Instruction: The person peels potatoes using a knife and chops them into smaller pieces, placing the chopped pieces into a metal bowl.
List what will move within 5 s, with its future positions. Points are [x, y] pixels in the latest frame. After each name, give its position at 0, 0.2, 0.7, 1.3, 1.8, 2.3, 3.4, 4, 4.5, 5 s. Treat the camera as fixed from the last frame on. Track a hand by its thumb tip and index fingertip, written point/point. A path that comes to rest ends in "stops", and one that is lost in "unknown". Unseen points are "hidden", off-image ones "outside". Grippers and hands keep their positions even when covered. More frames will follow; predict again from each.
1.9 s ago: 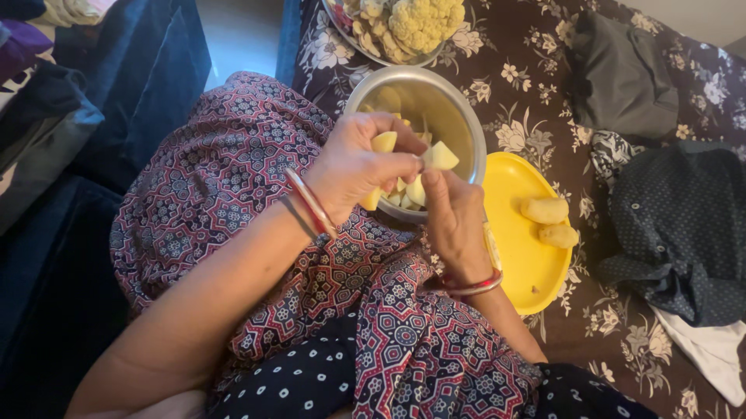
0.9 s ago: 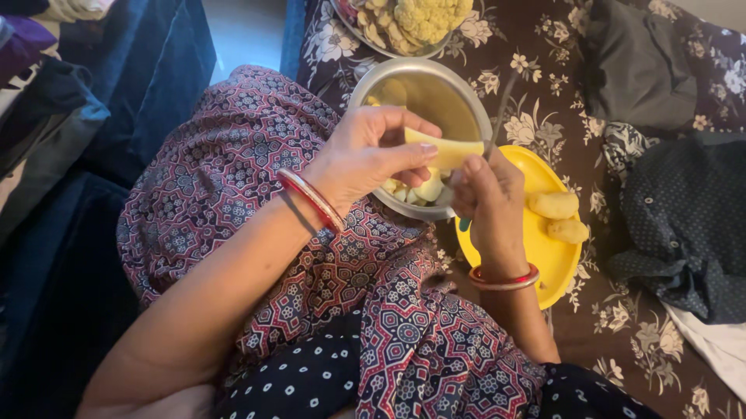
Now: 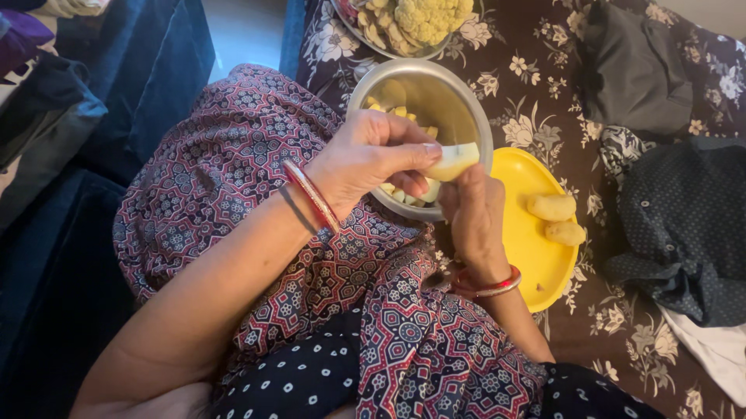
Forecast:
knife with green handle: [456, 145] [454, 138] [443, 147] [449, 158] [435, 146] [454, 140] [431, 147] [553, 174] [531, 163] [490, 122]
peeled potato wedge: [449, 159] [438, 154] [425, 153] [424, 153] [425, 154] [436, 161] [437, 151] hidden hidden hidden
peeled potato half: hidden hidden hidden hidden hidden hidden hidden hidden [440, 187] [457, 149]
left hand: [434, 155]/[438, 156] [432, 155]/[434, 144] [427, 159]/[431, 147] [432, 158]/[435, 143] [427, 161]/[429, 145] [433, 172]/[441, 149] [417, 156]/[426, 143] [427, 179]/[432, 171] [450, 177]/[451, 164] [461, 111]/[472, 128]
right hand: [478, 167]/[452, 204] [464, 164]/[441, 179] [446, 170]/[433, 195] [445, 170]/[428, 167] [447, 172]/[429, 197] [437, 170]/[432, 165] [449, 154]/[423, 195] [594, 152]/[540, 194] [552, 156]/[518, 187] [424, 182]/[469, 141]

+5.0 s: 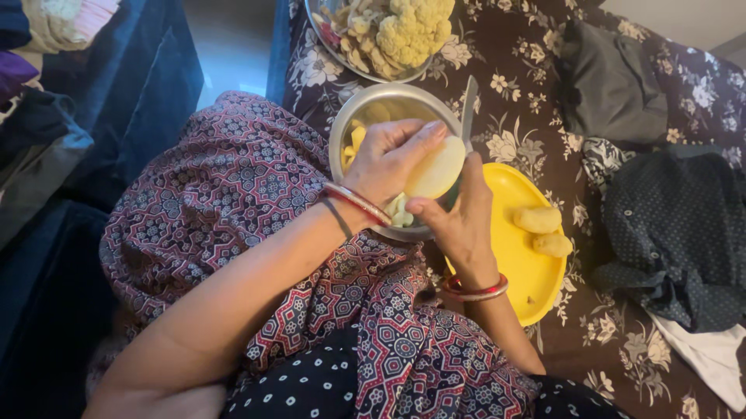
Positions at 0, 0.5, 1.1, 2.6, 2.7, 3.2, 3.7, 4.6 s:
knife with green handle: [465, 142] [397, 154] [448, 147] [430, 166] [436, 161] [432, 159] [401, 181] [428, 178]
peeled potato half: [436, 168] [416, 143] [394, 159] [387, 160] [389, 162] [389, 164] [389, 178] [402, 178]
left hand: [438, 132]/[449, 147] [414, 122]/[424, 118] [405, 159]/[399, 141] [398, 163]/[408, 152] [400, 167]/[412, 159] [403, 171]/[413, 160] [397, 140]/[408, 147] [399, 173]/[404, 163]
right hand: [405, 200]/[447, 159] [397, 185]/[393, 159] [424, 179]/[420, 161] [426, 176]/[415, 186] [416, 185]/[418, 164] [411, 191]/[413, 172] [405, 195]/[389, 216] [424, 196]/[411, 204]

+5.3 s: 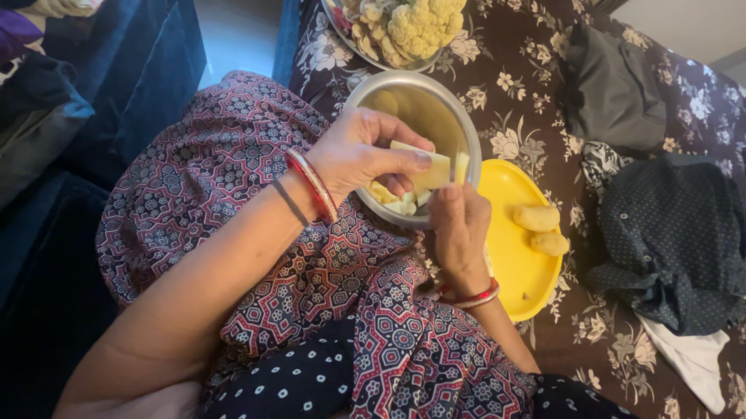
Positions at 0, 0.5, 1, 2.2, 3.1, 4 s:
knife with green handle: [452, 172] [447, 170] [449, 166] [450, 159] [430, 157] [432, 152]
peeled potato half: [424, 165] [422, 165] [427, 164] [434, 174] [432, 176] [439, 163]
right hand: [448, 188]/[430, 193] [443, 183]/[429, 193] [447, 179]/[433, 185] [448, 184]/[426, 183] [433, 189]/[413, 187] [441, 168]/[424, 204]

